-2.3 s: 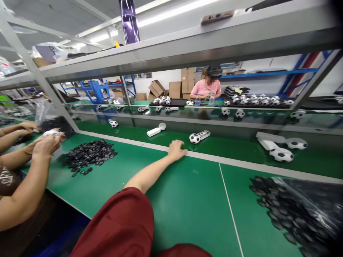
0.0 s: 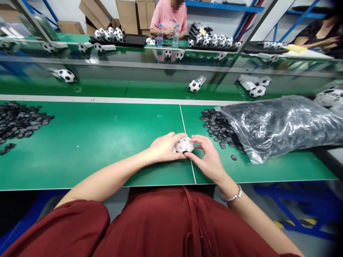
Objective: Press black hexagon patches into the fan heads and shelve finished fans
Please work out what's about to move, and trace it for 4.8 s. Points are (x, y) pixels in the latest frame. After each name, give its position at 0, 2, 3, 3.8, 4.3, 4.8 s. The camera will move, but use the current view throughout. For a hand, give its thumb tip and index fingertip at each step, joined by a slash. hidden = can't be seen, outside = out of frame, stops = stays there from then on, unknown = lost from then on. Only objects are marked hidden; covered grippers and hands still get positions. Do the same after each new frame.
white soccer-ball handheld fan: (182, 146) (187, 143) (185, 142) (186, 142) (189, 143) (188, 143)
left hand: (187, 157)/(187, 136) (173, 138)/(191, 135) (194, 161)/(193, 141) (191, 156)/(194, 138) stops
right hand: (186, 152)/(189, 142) (224, 155)/(222, 151) (190, 152)/(193, 153) (189, 151)/(194, 145) (190, 150)/(193, 141) (191, 151)/(191, 141)

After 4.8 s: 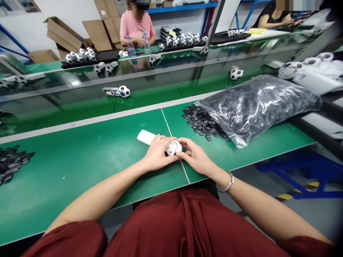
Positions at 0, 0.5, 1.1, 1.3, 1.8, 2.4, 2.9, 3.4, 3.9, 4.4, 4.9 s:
black hexagon patch: hidden (201, 132) (182, 152) (179, 152) (178, 151) (173, 155) (173, 156) (170, 156) (159, 153) hidden hidden
black hexagon patch: hidden hidden hidden hidden hidden hidden hidden (206, 135) (205, 138) (180, 148) (169, 150)
left hand: (178, 158)/(177, 141) (177, 162)/(176, 142) (168, 163)/(177, 146) (170, 162)/(178, 146) (170, 162)/(178, 146) (175, 160)/(178, 145) (173, 160)/(178, 147) (172, 161)/(178, 149) (163, 158)/(166, 141) (163, 157)/(168, 141) (163, 157)/(169, 143)
right hand: (177, 153)/(175, 143) (201, 133)/(202, 132) (183, 153)/(180, 151) (182, 153)/(178, 155) (184, 154)/(182, 154) (174, 155)/(174, 156) (177, 151)/(180, 153) (205, 138)/(205, 135) (208, 139)/(205, 139) (181, 149)/(180, 150) (170, 153)/(170, 153)

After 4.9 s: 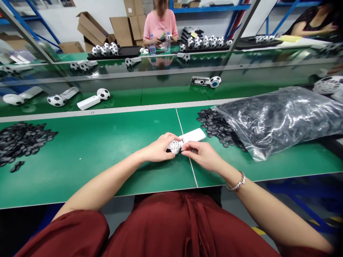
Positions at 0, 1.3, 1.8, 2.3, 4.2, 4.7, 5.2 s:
white soccer-ball handheld fan: (184, 141) (185, 138) (175, 108) (161, 88) (194, 83) stops
white soccer-ball handheld fan: (23, 96) (23, 96) (23, 96) (23, 96) (23, 96) (89, 80) (99, 87)
left hand: (174, 155)/(182, 142) (176, 153)/(181, 143) (170, 120)/(170, 110) (164, 106)/(160, 95) (138, 104)/(132, 96) (97, 95)/(91, 88) (105, 101)/(102, 99)

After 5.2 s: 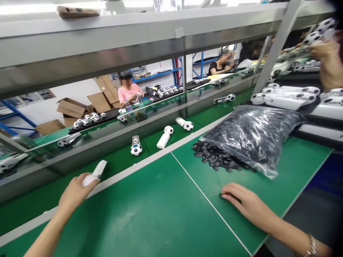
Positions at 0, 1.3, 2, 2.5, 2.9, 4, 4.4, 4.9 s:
white soccer-ball handheld fan: (95, 175) (226, 227) (216, 212) (223, 208) (228, 211) (221, 207) (229, 209) (214, 204)
black hexagon patch: (221, 195) (228, 199) (211, 205) (212, 205) (203, 205) (204, 209) hidden hidden
black hexagon patch: hidden hidden hidden (229, 167) (228, 173) (215, 204) (214, 208) (200, 212)
black hexagon patch: hidden hidden hidden hidden hidden (236, 165) (236, 167) (224, 180)
left hand: (98, 178)/(93, 176) (213, 221)/(201, 195) (220, 211)/(203, 182) (217, 211)/(202, 183) (195, 206)/(203, 181) (221, 215)/(206, 184) (224, 214)/(207, 185) (213, 219)/(209, 191)
right hand: (224, 194)/(221, 196) (233, 199)/(230, 199) (215, 206)/(210, 189) (227, 172)/(226, 169) (230, 175)/(226, 174) (236, 169)/(236, 168) (238, 170)/(235, 168) (227, 180)/(225, 181)

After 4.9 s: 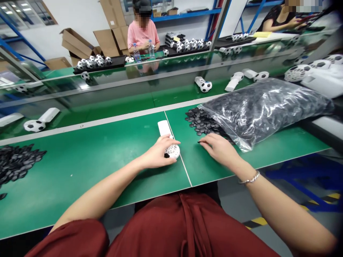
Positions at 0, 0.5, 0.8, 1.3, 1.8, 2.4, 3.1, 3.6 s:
white soccer-ball handheld fan: (169, 141) (168, 142) (167, 140) (167, 138) (173, 140) (174, 140) (171, 147) (169, 149)
black hexagon patch: (199, 142) (180, 153) (178, 154) (174, 155) (177, 154) (171, 154) (160, 153) hidden
black hexagon patch: hidden hidden hidden hidden hidden (210, 137) (176, 152) (168, 155)
left hand: (174, 161)/(180, 145) (172, 161)/(181, 146) (179, 162)/(182, 146) (177, 160)/(180, 147) (176, 159)/(179, 146) (174, 158)/(172, 142) (163, 159)/(173, 144) (171, 160)/(174, 148)
right hand: (202, 143)/(200, 144) (183, 153)/(180, 155) (177, 154)/(174, 157) (175, 154)/(177, 154) (178, 155)/(181, 153) (212, 140)/(209, 139) (179, 152)/(176, 152) (171, 155)/(171, 157)

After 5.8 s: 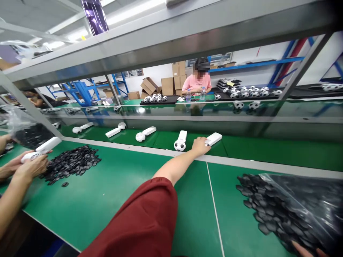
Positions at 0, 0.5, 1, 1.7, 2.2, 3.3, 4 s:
white soccer-ball handheld fan: (211, 141) (222, 146) stops
white soccer-ball handheld fan: (145, 133) (153, 133) (168, 176) (215, 226) (213, 225) (209, 216) (205, 219)
black hexagon patch: hidden hidden (292, 246) (236, 250) (221, 237) (208, 224) (200, 224)
black hexagon patch: hidden hidden hidden hidden hidden (253, 246) (218, 242)
left hand: (214, 147)/(210, 139) (156, 137)/(154, 132) (160, 193)/(175, 174) (217, 243)/(216, 202) (221, 243)/(222, 210) (198, 211)/(225, 211) (211, 245)/(221, 211)

